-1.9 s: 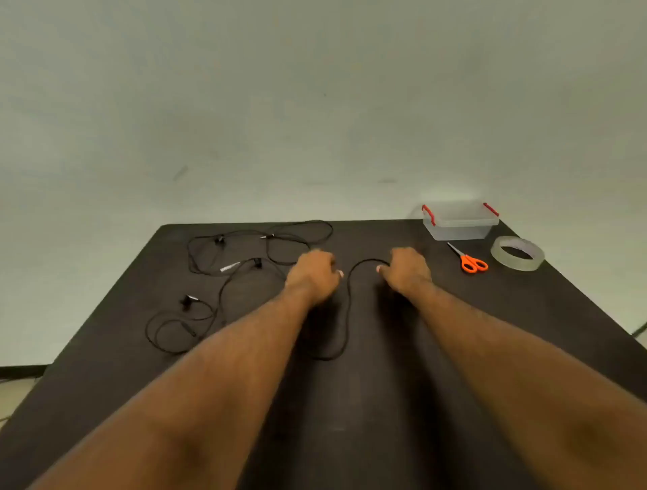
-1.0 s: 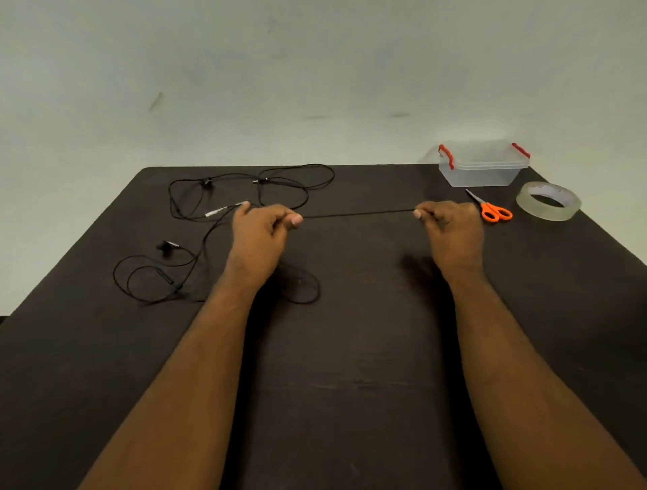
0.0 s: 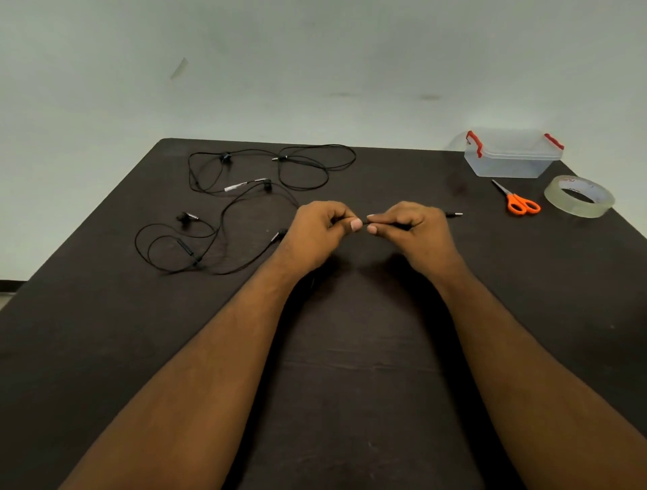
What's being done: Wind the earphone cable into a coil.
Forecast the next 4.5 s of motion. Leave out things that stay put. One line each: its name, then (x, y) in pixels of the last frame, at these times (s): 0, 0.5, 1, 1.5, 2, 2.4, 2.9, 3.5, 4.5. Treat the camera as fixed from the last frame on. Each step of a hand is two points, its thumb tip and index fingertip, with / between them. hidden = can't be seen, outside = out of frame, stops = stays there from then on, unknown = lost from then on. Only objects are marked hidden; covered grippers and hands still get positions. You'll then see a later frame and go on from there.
black wired earphones: (281, 236) (328, 198) (298, 209) (334, 191) (353, 215) (356, 220) (347, 193) (347, 202) (369, 190)
left hand: (360, 222)/(357, 229) (304, 193)/(309, 200) (356, 217)/(355, 220) (297, 188)/(300, 191) (342, 210)/(342, 211) (348, 216)/(345, 217) (286, 187)/(290, 197) (312, 194)/(315, 200) (312, 191)/(311, 199)
right hand: (370, 227)/(369, 212) (444, 196)/(444, 189) (352, 237)/(353, 201) (445, 191)/(449, 180) (351, 230)/(362, 181) (365, 226)/(364, 212) (438, 196)/(435, 191) (409, 196)/(430, 162) (436, 184)/(432, 185)

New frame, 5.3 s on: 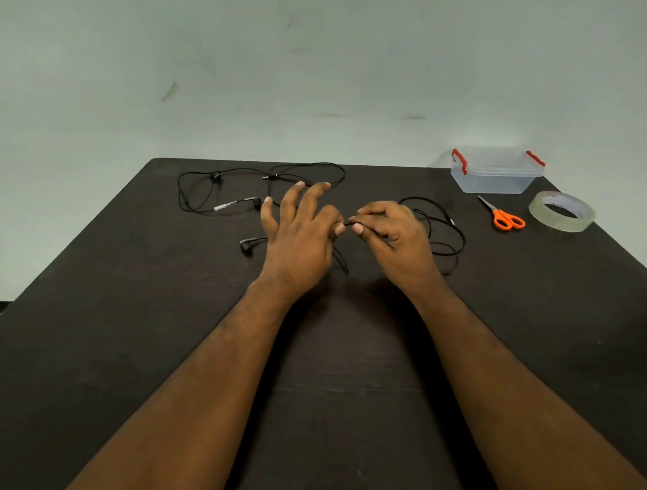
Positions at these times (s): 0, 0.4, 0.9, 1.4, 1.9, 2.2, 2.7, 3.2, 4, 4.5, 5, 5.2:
black wired earphones: (350, 222) (367, 217) (362, 208) (345, 214) (344, 229) (353, 235) (334, 223) (324, 243) (322, 220) (297, 233) (322, 219) (284, 203)
left hand: (332, 224)/(333, 226) (358, 221)/(356, 243) (295, 211)/(294, 215) (249, 201)/(248, 207) (316, 220)/(319, 193) (350, 240)/(353, 232) (272, 214)/(270, 211) (239, 208)/(235, 176) (260, 212)/(264, 215) (350, 242)/(352, 213) (307, 215)/(311, 212) (244, 196)/(247, 190)
right hand: (357, 225)/(351, 218) (382, 212)/(378, 214) (425, 203)/(423, 197) (413, 218)/(414, 213) (352, 233)/(353, 234) (348, 239)/(345, 240) (381, 227)/(378, 226) (364, 238)/(363, 241) (393, 226)/(391, 223) (365, 236)/(365, 237) (377, 225)/(373, 225) (404, 215)/(403, 218)

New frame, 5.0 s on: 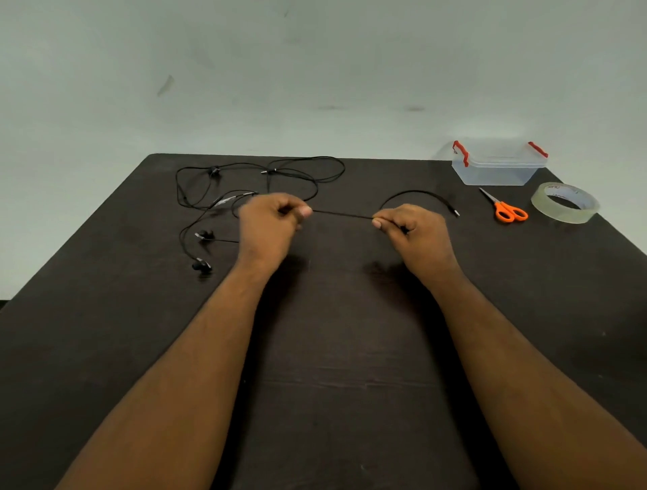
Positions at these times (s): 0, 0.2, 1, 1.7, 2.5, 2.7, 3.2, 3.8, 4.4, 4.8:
black wired earphones: (321, 212) (283, 197) (222, 224) (242, 235) (225, 231) (241, 235) (246, 236) (244, 237) (262, 236) (255, 234)
left hand: (306, 209)/(310, 206) (242, 190)/(245, 184) (289, 204)/(299, 201) (356, 235)/(356, 226) (285, 190)/(286, 194) (325, 216)/(328, 218) (348, 232)/(341, 234) (345, 217)/(340, 223) (371, 256)/(361, 255) (348, 223)/(347, 222)
right hand: (377, 218)/(374, 218) (405, 208)/(404, 211) (380, 218)/(379, 216) (354, 232)/(354, 231) (355, 257)/(344, 268) (372, 227)/(353, 226) (364, 235)/(356, 232) (358, 249)/(337, 245) (397, 202)/(385, 196) (358, 242)/(347, 239)

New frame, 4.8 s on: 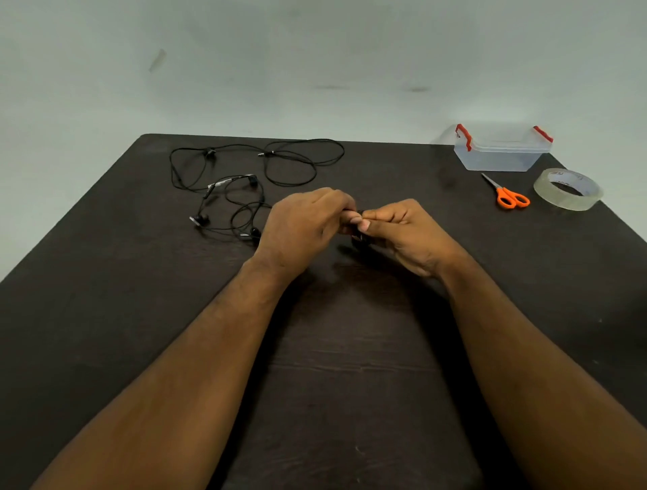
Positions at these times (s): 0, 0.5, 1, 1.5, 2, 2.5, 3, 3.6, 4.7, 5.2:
black wired earphones: (251, 217) (354, 245) (368, 235) (361, 266) (385, 213) (371, 255) (374, 230) (355, 221) (387, 202) (373, 206)
left hand: (347, 207)/(346, 206) (351, 221)/(359, 226) (352, 234)/(342, 232) (362, 217)/(365, 220) (358, 229)/(348, 228) (352, 209)/(355, 213) (354, 230)/(366, 237) (337, 213)/(328, 233) (363, 236)/(362, 248) (348, 220)/(333, 223)
right hand: (357, 227)/(345, 223) (358, 227)/(331, 222) (372, 219)/(361, 206) (358, 247)/(331, 248) (386, 197)/(376, 187) (364, 235)/(344, 241) (380, 211)/(353, 201) (360, 221)/(364, 234) (399, 181)/(378, 170) (370, 209)/(364, 214)

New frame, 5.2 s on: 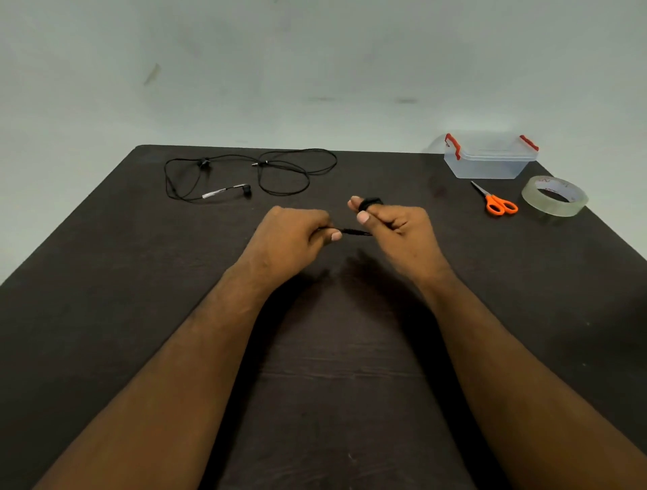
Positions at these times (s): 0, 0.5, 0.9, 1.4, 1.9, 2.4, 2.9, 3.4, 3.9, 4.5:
black wired earphones: (364, 214) (343, 257) (363, 238) (382, 217) (370, 216) (366, 218) (360, 221) (353, 216) (341, 217) (352, 223)
left hand: (340, 228)/(325, 231) (336, 218)/(335, 220) (344, 234)/(351, 236) (358, 241)/(358, 256) (355, 238)/(359, 233) (356, 229)/(349, 208) (348, 222)/(333, 208) (349, 224)/(344, 215) (338, 225)/(334, 207) (372, 249)/(354, 207)
right hand: (362, 217)/(356, 221) (337, 246)/(326, 249) (365, 219)/(338, 218) (392, 196)/(371, 191) (376, 199)/(367, 192) (371, 203)/(361, 198) (368, 203)/(357, 201) (363, 204)/(350, 198) (351, 214)/(336, 214) (361, 214)/(346, 222)

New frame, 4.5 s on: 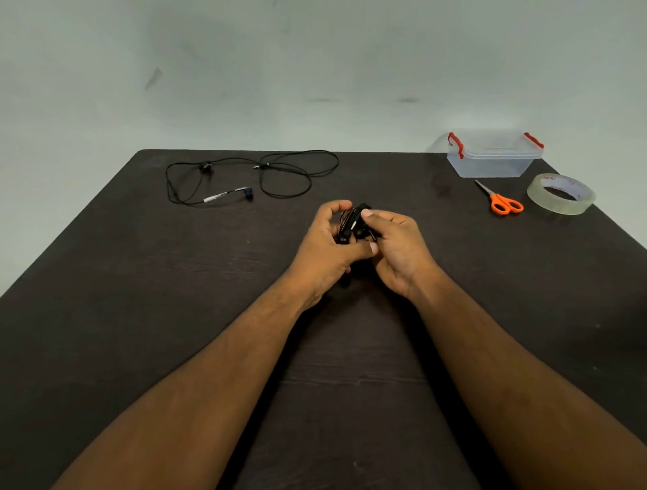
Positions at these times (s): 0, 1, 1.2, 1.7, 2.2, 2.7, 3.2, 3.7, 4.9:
left hand: (375, 250)/(356, 208) (353, 217)/(357, 216) (349, 216)/(352, 219) (336, 211)/(344, 216) (327, 211)/(332, 198) (363, 249)/(359, 224) (352, 214)/(367, 236) (351, 235)/(356, 217) (346, 224)/(338, 211)
right hand: (363, 214)/(348, 223) (362, 205)/(382, 220) (357, 214)/(366, 212) (360, 219)/(366, 195) (361, 222)/(354, 224) (378, 211)/(367, 213) (368, 242)/(373, 229) (376, 213)/(375, 224) (361, 223)/(373, 223)

